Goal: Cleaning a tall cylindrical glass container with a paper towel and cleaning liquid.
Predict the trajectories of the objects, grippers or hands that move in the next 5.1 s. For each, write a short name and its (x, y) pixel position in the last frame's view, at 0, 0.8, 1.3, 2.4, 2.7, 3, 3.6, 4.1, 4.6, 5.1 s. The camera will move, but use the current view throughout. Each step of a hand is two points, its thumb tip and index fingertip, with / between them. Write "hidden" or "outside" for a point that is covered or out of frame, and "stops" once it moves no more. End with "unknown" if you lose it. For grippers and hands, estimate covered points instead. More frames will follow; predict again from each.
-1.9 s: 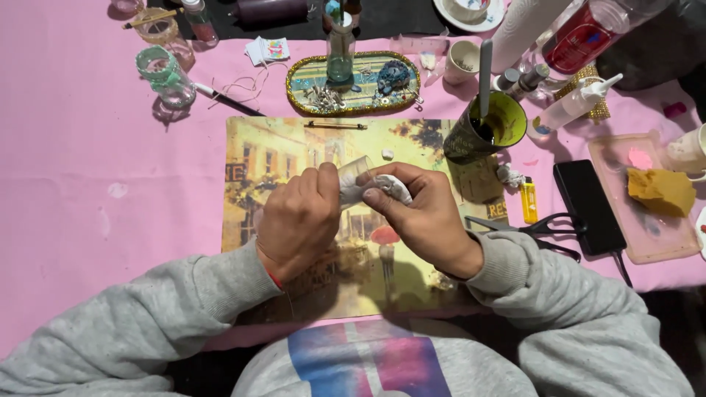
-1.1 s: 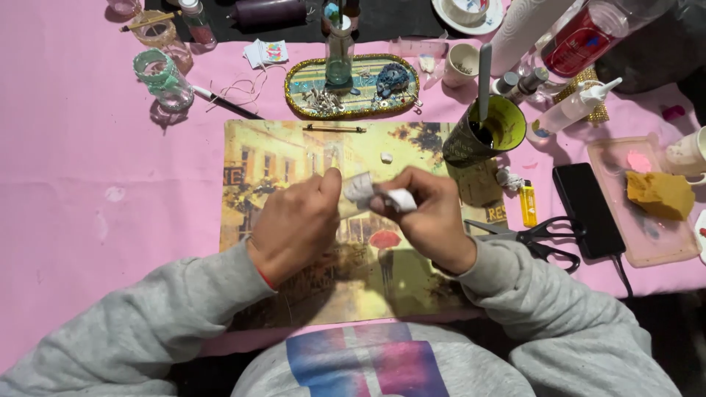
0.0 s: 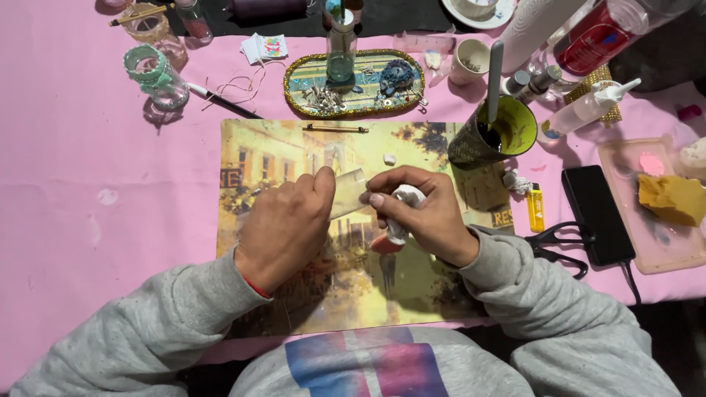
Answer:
tall clear glass cylinder: (313, 206) (314, 213) (315, 214) (317, 216) (318, 216) (320, 221) (322, 223) (321, 225) (329, 220) (344, 211)
left hand: (316, 197)/(314, 196) (319, 203)/(319, 201) (319, 204)/(319, 200) (318, 218)/(320, 201) (317, 216)/(318, 200) (339, 229)/(323, 202) (346, 235)/(330, 207) (346, 239)/(329, 218) (355, 235)/(338, 207) (362, 228)/(359, 181)
right hand: (374, 201)/(370, 191) (374, 199)/(373, 198) (372, 200)/(373, 201) (375, 196)/(374, 202) (370, 198)/(371, 201) (373, 202)/(366, 198) (371, 201)/(365, 198) (371, 203)/(364, 200) (376, 192)/(374, 197) (367, 207)/(368, 165)

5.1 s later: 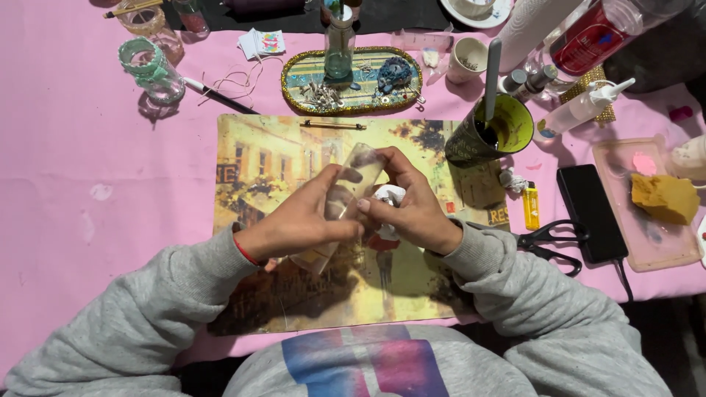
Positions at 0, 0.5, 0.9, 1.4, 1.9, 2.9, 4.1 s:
tall clear glass cylinder: (341, 207) (346, 212) (348, 211) (342, 218) stops
crumpled white paper towel: (388, 205) (388, 207) (395, 205) (369, 217) (390, 198) (401, 183) (389, 183)
left hand: (359, 224)/(356, 177) (357, 239)/(359, 183) (357, 235)/(356, 177) (361, 242)/(357, 197) (352, 251)/(357, 197) (344, 250)/(379, 204) (342, 251)/(366, 170)
right hand: (364, 203)/(366, 160) (362, 204)/(370, 182) (373, 183)/(374, 167) (369, 224)/(358, 192) (376, 204)/(371, 167) (418, 191)/(394, 155) (409, 186)/(399, 176)

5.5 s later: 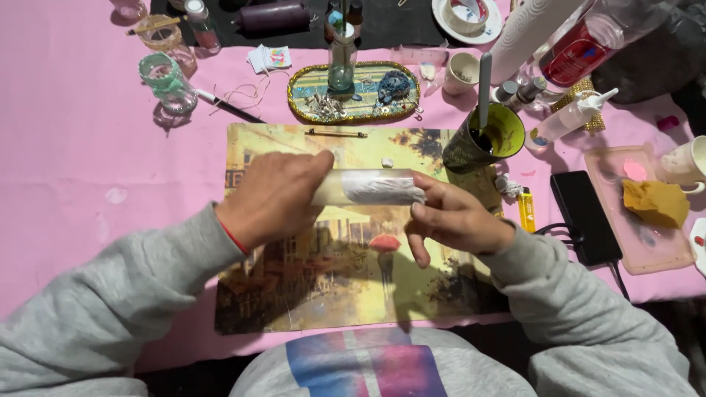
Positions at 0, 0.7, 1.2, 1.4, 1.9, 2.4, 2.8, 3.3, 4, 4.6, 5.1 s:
tall clear glass cylinder: (344, 187) (336, 187) (350, 207) (353, 192) (371, 204) (373, 195) (366, 204) (354, 204) (348, 192) (344, 226) (338, 204)
crumpled white paper towel: (383, 189) (369, 191) (358, 213) (362, 201) (356, 205) (362, 203) (368, 211) (371, 206) (378, 193) (354, 221) (371, 207)
left hand: (310, 194)/(313, 176) (305, 184)/(307, 180) (332, 186)/(329, 184) (336, 177)/(344, 152) (351, 236)/(340, 192) (356, 228)/(345, 159) (345, 227)/(360, 183) (350, 237)/(364, 189) (336, 220)/(353, 176) (329, 255)/(330, 237) (320, 202)/(324, 188)
right hand: (410, 217)/(379, 187) (418, 233)/(399, 205) (391, 264)/(359, 208) (395, 221)/(370, 197) (403, 232)/(382, 202) (406, 232)/(376, 205) (410, 238)/(377, 210) (415, 225)/(384, 206) (421, 205)/(393, 189) (396, 240)/(350, 232) (409, 217)/(380, 202)

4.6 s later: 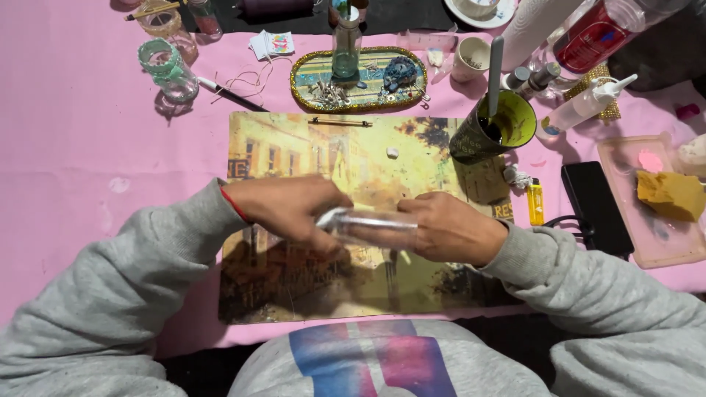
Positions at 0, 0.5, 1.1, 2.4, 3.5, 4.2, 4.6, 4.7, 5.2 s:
tall clear glass cylinder: (349, 226) (343, 205) (338, 225) (329, 228) (337, 228) (329, 242) (334, 234) (331, 233) (333, 225)
crumpled white paper towel: (359, 222) (376, 207) (356, 230) (352, 225) (362, 227) (388, 204) (384, 200) (371, 214) (371, 231)
left hand: (334, 255)/(335, 237) (325, 202)/(329, 188) (333, 260)/(332, 252) (362, 255)/(361, 242) (351, 258)/(349, 236) (346, 271)/(337, 263) (349, 262)/(345, 257) (346, 264)/(343, 258) (345, 223)/(334, 204)
right hand: (401, 241)/(355, 232) (414, 218)/(385, 202) (392, 242)/(376, 224) (385, 221)/(375, 219) (402, 222)/(390, 211) (429, 214)/(402, 203) (397, 221)/(382, 202) (399, 224)/(383, 211) (393, 231)/(385, 217)

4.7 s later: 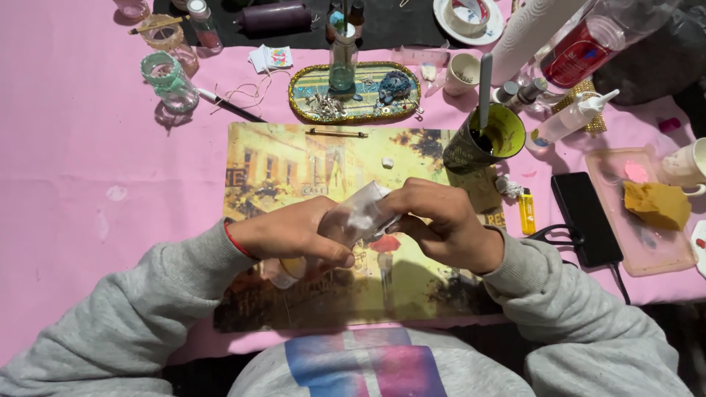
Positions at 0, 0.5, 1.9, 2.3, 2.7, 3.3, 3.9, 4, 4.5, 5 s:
tall clear glass cylinder: (330, 234) (331, 226) (332, 222) (336, 232) (338, 241) (339, 242) (337, 243) (339, 247) (341, 254) (338, 264)
crumpled white paper towel: (370, 215) (370, 232) (372, 211) (380, 215) (387, 222) (389, 214) (393, 215) (430, 178) (397, 195) (387, 235)
left hand: (345, 265)/(341, 259) (344, 224)/(333, 205) (352, 226)/(340, 200) (362, 264)/(367, 234) (358, 267)/(376, 240) (363, 265)/(374, 242) (353, 272)/(369, 252) (343, 262)/(364, 248) (340, 278)/(359, 270) (337, 284)/(359, 280)
right hand: (398, 224)/(381, 212) (392, 232)/(383, 218) (393, 215)/(383, 205) (400, 212)/(390, 207) (406, 216)/(395, 210) (406, 211)/(396, 206) (418, 203)/(410, 198) (440, 179)/(433, 177) (417, 194)/(412, 191) (397, 231)/(374, 216)

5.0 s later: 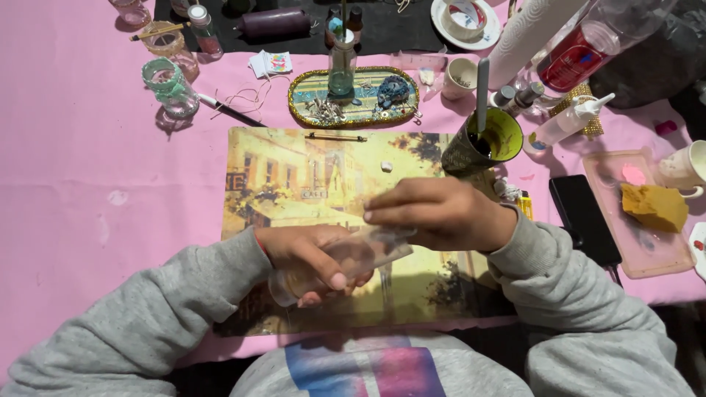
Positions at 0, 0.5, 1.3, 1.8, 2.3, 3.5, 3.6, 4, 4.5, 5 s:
tall clear glass cylinder: (339, 261) (339, 248) (332, 216) (334, 242) (332, 198) (337, 191) (318, 188) (324, 195) (329, 199) (326, 194)
crumpled white paper towel: (388, 233) (388, 221) (389, 206) (385, 224) (385, 223) (403, 179) (442, 165) (368, 189) (363, 177) (382, 205)
left hand: (338, 282)/(359, 278) (347, 276)/(350, 238) (323, 219)/(335, 196) (333, 278)/(345, 259) (347, 186)/(343, 180) (319, 196)/(322, 186) (310, 192)/(316, 183) (319, 210)/(317, 192) (333, 217)/(329, 195) (330, 182)/(327, 183)
right hand: (398, 228)/(375, 214) (405, 220)/(379, 211) (383, 217)/(379, 215) (399, 222)/(384, 209) (376, 216)/(378, 233) (410, 185)/(403, 166) (421, 172)/(422, 158) (371, 233)/(362, 202) (374, 192)/(364, 172) (378, 160)/(398, 213)

